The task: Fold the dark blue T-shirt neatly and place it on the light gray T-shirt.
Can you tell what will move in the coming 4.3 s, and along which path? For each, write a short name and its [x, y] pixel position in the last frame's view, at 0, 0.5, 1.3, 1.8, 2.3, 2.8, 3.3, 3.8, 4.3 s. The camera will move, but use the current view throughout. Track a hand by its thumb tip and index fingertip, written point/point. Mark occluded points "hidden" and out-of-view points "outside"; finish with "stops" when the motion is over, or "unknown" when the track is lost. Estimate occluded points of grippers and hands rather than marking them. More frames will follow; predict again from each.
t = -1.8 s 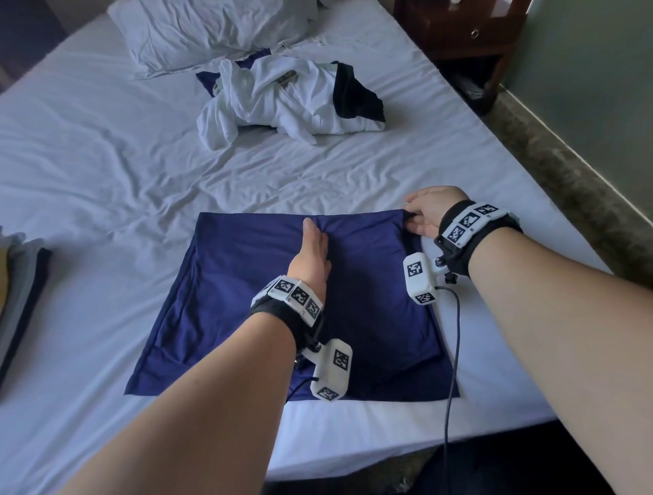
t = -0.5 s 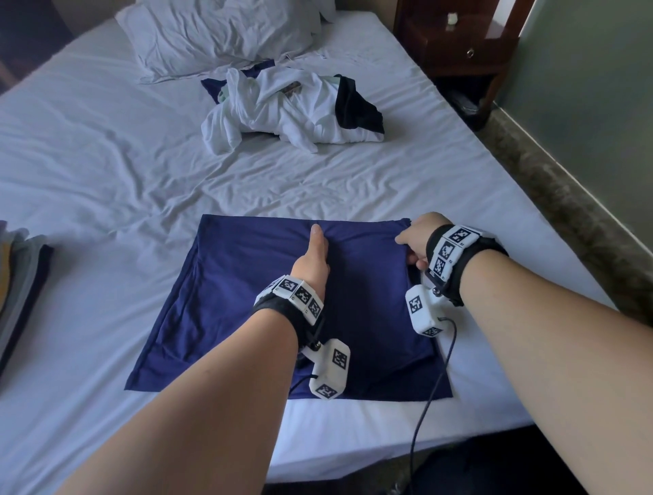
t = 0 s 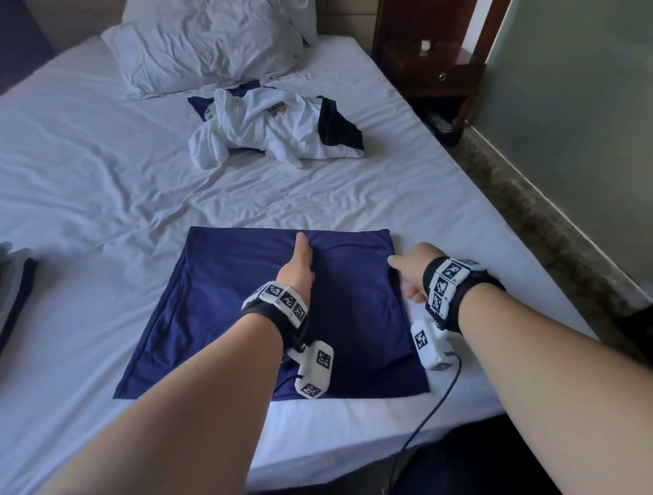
dark blue T-shirt: [260, 278] [253, 291] [207, 313] [220, 280] [203, 295] [189, 419] [209, 404] [213, 395] [259, 350]
right hand: [391, 263]/[400, 279] [406, 295]/[407, 302] [161, 273]/[177, 274] [183, 336]/[198, 285] [201, 328]/[200, 267] [212, 381]/[165, 335] [261, 385]/[280, 389] [349, 352]/[342, 351] [352, 288]/[364, 288]

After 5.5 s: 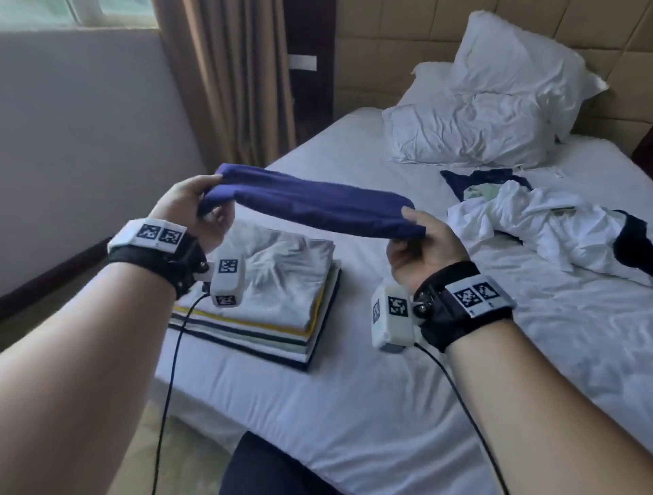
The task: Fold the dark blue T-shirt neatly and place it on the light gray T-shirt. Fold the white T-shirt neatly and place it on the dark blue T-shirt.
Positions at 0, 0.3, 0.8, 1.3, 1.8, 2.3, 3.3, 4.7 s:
dark blue T-shirt: [311, 202] [252, 264] [266, 268] [262, 273] stops
white T-shirt with I'M OK print: [541, 225] [541, 225] [541, 225] [541, 225] [541, 225] [541, 225] [541, 225] outside
left hand: [221, 184]/[222, 182] [187, 259]/[179, 262] [259, 272]/[250, 250] [263, 275]/[252, 253] [263, 274]/[250, 253] [469, 302]/[457, 267] [491, 333]/[487, 292] outside
right hand: [393, 214]/[397, 212] [296, 276]/[302, 272] [301, 284]/[311, 272] [273, 289]/[284, 256] [285, 283]/[292, 252] [523, 370]/[527, 330] [570, 261]/[568, 249] unknown

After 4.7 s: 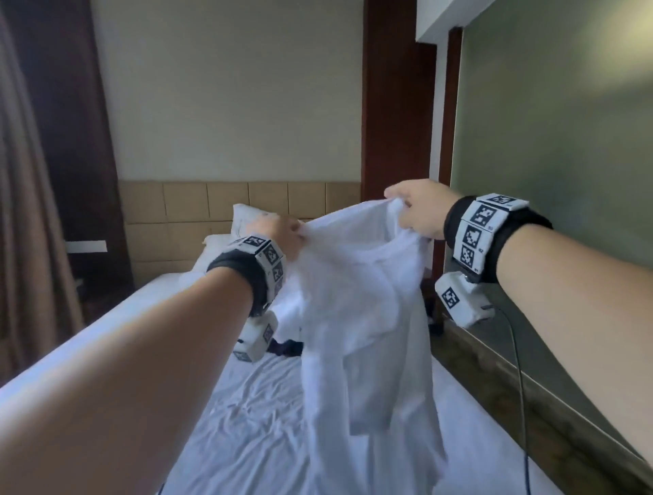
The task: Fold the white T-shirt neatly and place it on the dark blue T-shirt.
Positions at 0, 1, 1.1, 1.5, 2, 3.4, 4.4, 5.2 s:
white T-shirt with I'M OK print: [362, 332] [392, 344] [386, 338] [387, 353] [346, 347] [325, 422] [325, 455] [347, 455]
left hand: [298, 233]/[301, 236] [322, 355]/[324, 334] [332, 359]/[331, 332] [353, 353]/[353, 343] [230, 224]/[228, 219] [250, 300]/[242, 314] [296, 352]/[297, 350] [387, 385]/[379, 379]
right hand: [407, 217]/[382, 206] [388, 204]/[381, 200] [392, 204]/[384, 199] [420, 207]/[401, 194] [443, 198]/[440, 196] [400, 301]/[409, 310] [393, 363]/[397, 365] [408, 369]/[412, 364]

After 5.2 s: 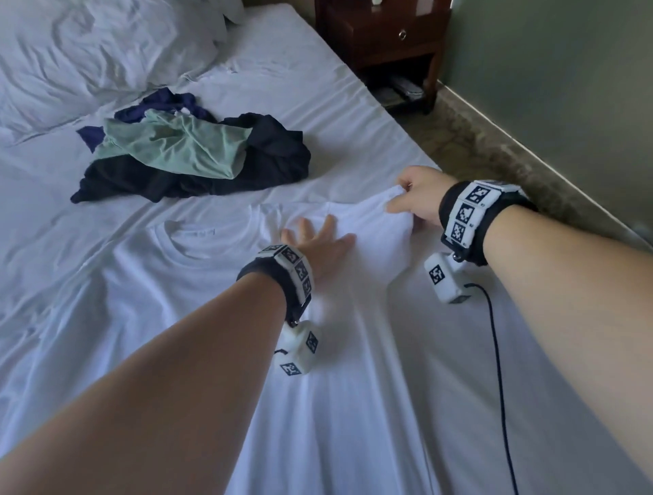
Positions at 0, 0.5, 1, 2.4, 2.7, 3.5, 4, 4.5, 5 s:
white T-shirt with I'M OK print: [281, 378] [286, 385] [223, 382] [184, 428] [127, 464] [208, 400] [305, 429] [292, 391] [243, 406]
left hand: [352, 239]/[339, 224] [348, 239]/[325, 208] [33, 337]/[21, 349] outside outside/[4, 282] [189, 292]/[183, 258] [384, 300]/[338, 248] [318, 268]/[289, 228] [243, 340]/[197, 295]
right hand: [393, 206]/[402, 196] [359, 238]/[369, 203] [190, 284]/[203, 242] [19, 327]/[68, 276] [60, 267]/[68, 296] [238, 247]/[245, 256] [398, 243]/[416, 253] [352, 221]/[347, 212] [274, 320]/[300, 270]

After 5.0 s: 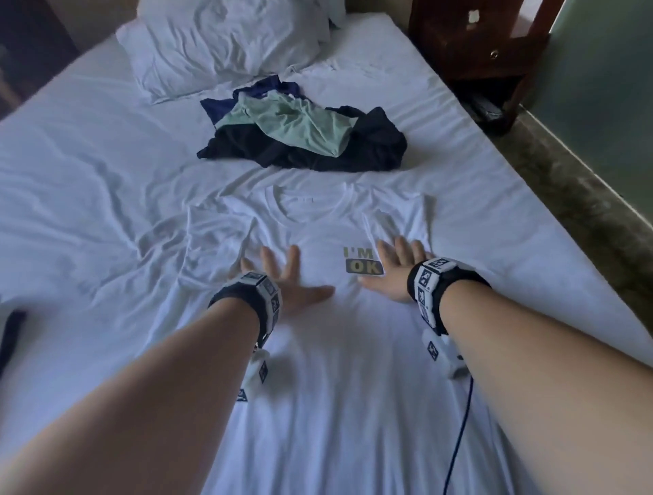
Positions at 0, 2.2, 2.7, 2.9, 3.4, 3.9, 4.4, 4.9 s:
white T-shirt with I'M OK print: [321, 342] outside outside outside [295, 367] [312, 307] [303, 324] [308, 320]

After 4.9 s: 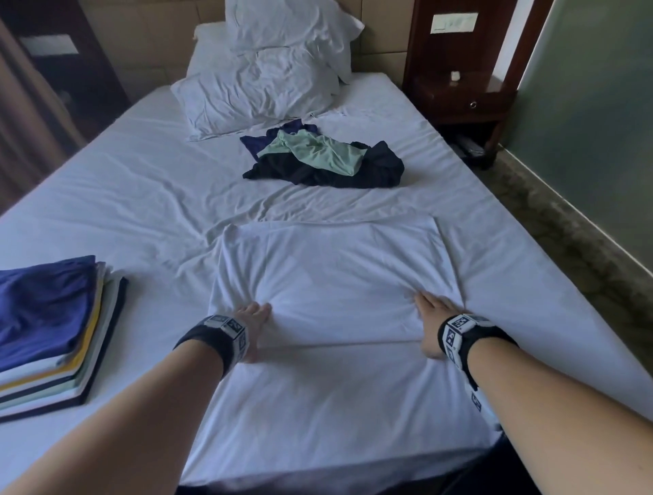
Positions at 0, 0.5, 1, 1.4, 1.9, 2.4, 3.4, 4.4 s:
white T-shirt with I'M OK print: [337, 284] [337, 276] [335, 259] [343, 274] [347, 344] stops
left hand: [258, 352]/[269, 299] [266, 317]/[268, 302] [215, 297]/[236, 298] [110, 175]/[130, 180] [193, 243]/[189, 243] [240, 242]/[236, 261] [240, 261]/[241, 253] [301, 291]/[285, 270]
right hand: [431, 340]/[416, 294] [429, 307]/[415, 300] [450, 280]/[443, 279] [561, 170]/[553, 193] [482, 237]/[495, 261] [456, 237]/[459, 250] [454, 253]/[450, 247] [368, 303]/[388, 267]

